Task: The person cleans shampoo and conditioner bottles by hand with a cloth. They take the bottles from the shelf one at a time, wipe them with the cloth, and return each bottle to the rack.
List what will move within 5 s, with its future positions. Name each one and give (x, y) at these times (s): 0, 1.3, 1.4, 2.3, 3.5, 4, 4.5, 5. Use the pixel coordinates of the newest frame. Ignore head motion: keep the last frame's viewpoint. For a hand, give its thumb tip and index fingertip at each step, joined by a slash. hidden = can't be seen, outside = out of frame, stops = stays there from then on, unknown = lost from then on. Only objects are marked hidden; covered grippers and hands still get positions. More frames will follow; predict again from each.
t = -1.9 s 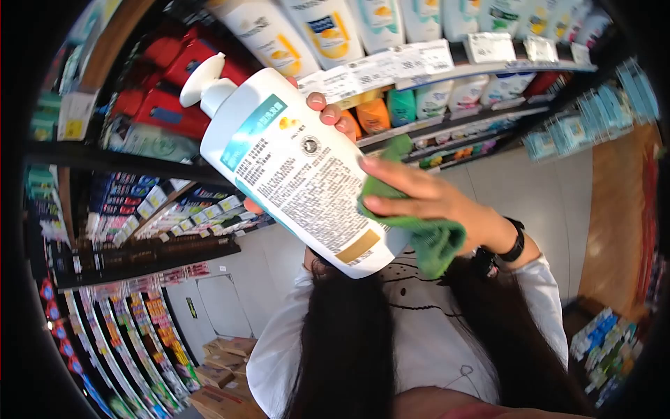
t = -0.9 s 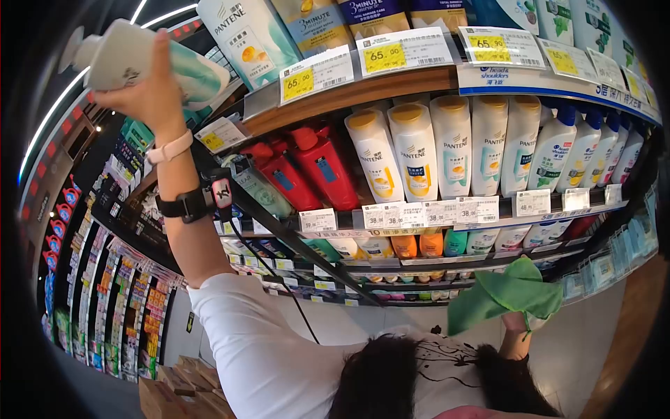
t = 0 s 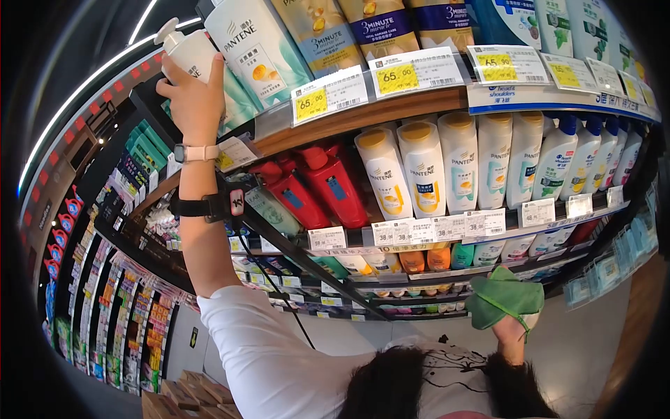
green cleaning cloth: (505, 299) (452, 295) (460, 310) (463, 329) (504, 318) (492, 303) (475, 314) (491, 334)
white and teal Pantene pump bottle: (207, 75) (221, 97) stops
white and teal Pantene pump bottle: (256, 54) (256, 54) (256, 54) (259, 52) (224, 54) (310, 314) (392, 277) (471, 310)
left hand: (225, 58)/(165, 61) (455, 280)/(459, 263) (468, 297)/(463, 285) (248, 0)/(200, 10) (254, 23)/(147, 49) (417, 348)/(347, 270) (446, 332)/(424, 270) (481, 362)/(478, 281)
right hand: (530, 282)/(508, 266) (448, 309)/(438, 268) (433, 299)/(444, 268) (478, 313)/(457, 313) (532, 317)/(515, 295) (501, 302)/(484, 264) (457, 315)/(477, 272) (466, 349)/(511, 270)

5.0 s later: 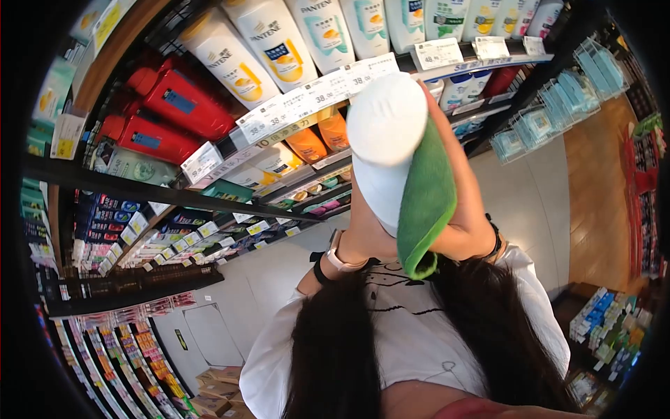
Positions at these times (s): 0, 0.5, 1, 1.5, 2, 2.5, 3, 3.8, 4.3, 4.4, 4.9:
green cleaning cloth: (427, 197) (496, 224) (448, 169) (399, 172) (401, 161) (428, 123) (324, 111) (355, 186) (382, 144) (400, 170) (412, 159)
white and teal Pantene pump bottle: (385, 173) (439, 220) (404, 183) (384, 199) (384, 183) (386, 179) (378, 195) (261, 140) (44, 250) hidden hidden
left hand: (429, 239)/(379, 133) (422, 283)/(445, 251) (423, 232)/(387, 162) (406, 236)/(388, 174) (394, 225)/(382, 173) (403, 213)/(385, 150) (398, 202)/(377, 151) (293, 178)/(232, 142) unknown
right hand: (396, 231)/(420, 93) (470, 206)/(419, 131) (423, 184)/(425, 129) (392, 191)/(378, 157) (385, 235)/(361, 196) (413, 137)/(409, 91) (343, 120)/(348, 57) (334, 206)/(324, 147) (411, 85)/(381, 91) (413, 116)/(391, 122) (444, 139)/(414, 130)

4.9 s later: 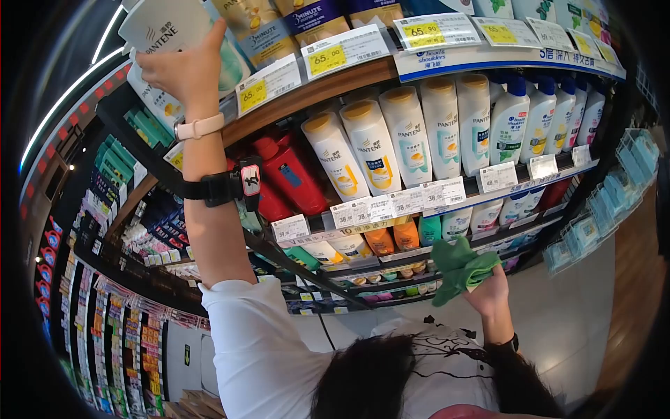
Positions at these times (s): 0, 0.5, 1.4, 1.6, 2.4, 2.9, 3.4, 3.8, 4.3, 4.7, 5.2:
green cleaning cloth: (462, 268) (453, 267) (475, 227) (463, 236) (451, 260) (454, 276) (464, 275) (427, 284) (425, 315) (427, 289) (453, 285)
white and teal Pantene pump bottle: (183, 37) (197, 44) (207, 55) stops
yellow-capped Pantene bottle with white label: (335, 157) (335, 157) (335, 157) (335, 157) (335, 157) (335, 157) (330, 161) (340, 216) (388, 242) (448, 232) (449, 259)
left hand: (224, 24)/(140, 53) (230, 39)/(152, 59) (451, 276)/(457, 257) (440, 267)/(438, 262) (483, 313)/(490, 302) (372, 197)/(336, 183) (362, 186)/(330, 175) (377, 238)/(346, 211) (410, 285)/(415, 252) (397, 283)/(387, 256) (414, 298)/(411, 270)
right hand: (490, 254)/(468, 245) (485, 255)/(462, 244) (507, 250)/(473, 212) (497, 252)/(457, 225) (449, 270)/(435, 248) (474, 285)/(462, 260) (475, 293)/(469, 262) (399, 291)/(402, 255) (407, 305)/(403, 270) (452, 261)/(447, 230) (466, 262)/(468, 237)

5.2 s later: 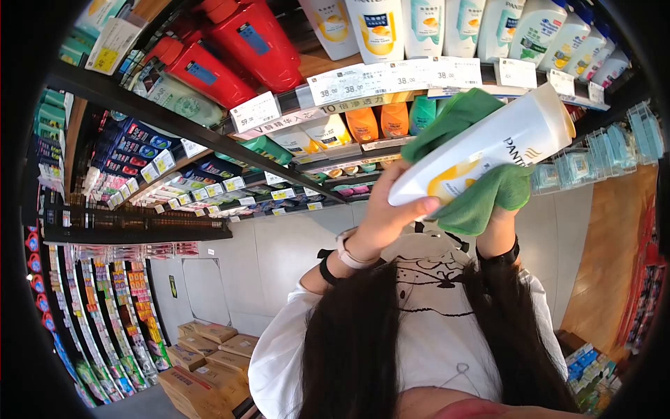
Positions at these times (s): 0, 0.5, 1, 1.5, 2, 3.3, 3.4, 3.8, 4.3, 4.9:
green cleaning cloth: (479, 186) (461, 202) (494, 194) (490, 160) (461, 162) (497, 167) (496, 164) (506, 160) (515, 165) (432, 203)
yellow-capped Pantene bottle with white label: (482, 152) (459, 154) (470, 171) (447, 168) (341, 114) (318, 13) (316, 13) (331, 15) stops
yellow-capped Pantene bottle with blue label: (377, 23) (377, 23) (377, 23) (377, 23) (377, 23) (377, 23) (377, 23) (377, 23) (371, 19) (401, 113)
left hand: (433, 199)/(422, 161) (437, 223)/(447, 201) (433, 201)/(424, 164) (438, 246)/(449, 216) (368, 153)/(378, 103) (346, 41)/(318, 12) (344, 40)/(318, 14) outside (406, 8)/outside (422, 111)/(432, 105)
right hand: (501, 160)/(498, 130) (447, 173)/(436, 146) (482, 175)/(500, 135) (488, 133)/(488, 109) (431, 170)/(425, 134) (510, 154)/(497, 127) (511, 152)/(498, 126) (518, 150)/(505, 123) (516, 158)/(503, 127) (438, 196)/(423, 165)

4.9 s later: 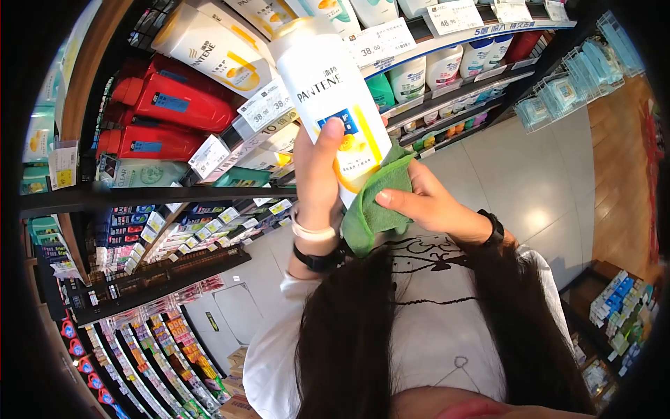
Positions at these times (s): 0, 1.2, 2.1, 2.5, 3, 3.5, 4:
green cleaning cloth: (377, 204) (392, 190) (514, 121) (366, 164) (412, 245) (374, 172) (390, 249)
yellow-capped Pantene bottle with blue label: (333, 110) (347, 143) (341, 173) (372, 169) (292, 175) (343, 163) (289, 169)
left hand: (324, 116)/(349, 95) (353, 182)/(372, 143) (284, 162)/(348, 118) (371, 181)/(378, 135) (245, 210)/(289, 136) (307, 158)/(325, 108) (241, 189)/(260, 109)
right hand: (378, 197)/(359, 165) (374, 148)/(405, 150) (537, 108)/(504, 67) (387, 172)/(358, 120) (443, 221)/(406, 237) (395, 175)/(363, 146) (420, 245)/(402, 251)

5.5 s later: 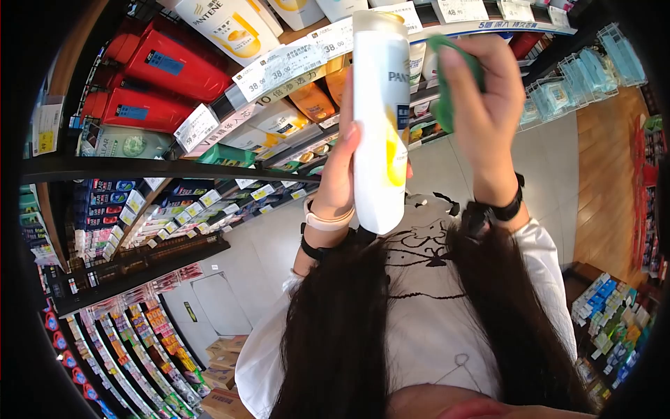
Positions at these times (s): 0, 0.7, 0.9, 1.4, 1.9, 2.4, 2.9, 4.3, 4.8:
green cleaning cloth: (452, 84) (380, 137) (413, 115) (404, 106) (403, 117) (404, 130) (403, 106) (392, 170) (416, 139)
yellow-capped Pantene bottle with blue label: (381, 124) (368, 116) (382, 119) (392, 119) (385, 122) (363, 112) (387, 117) (310, 58) (223, 20)
left hand: (348, 126)/(369, 87) (395, 181)/(339, 78) (402, 187)/(349, 79) (409, 186)/(377, 84) (397, 192)/(368, 90) (381, 187)/(340, 82) (398, 188)/(363, 82) (370, 112)/(291, 53) outside/(208, 1)
right hand: (442, 55)/(446, 52) (383, 157)/(374, 139) (394, 75)/(389, 60) (403, 119)/(402, 105) (401, 128)/(400, 115) (400, 129)/(403, 119) (409, 116)/(406, 98) (362, 147)/(367, 92) (396, 118)/(402, 85)

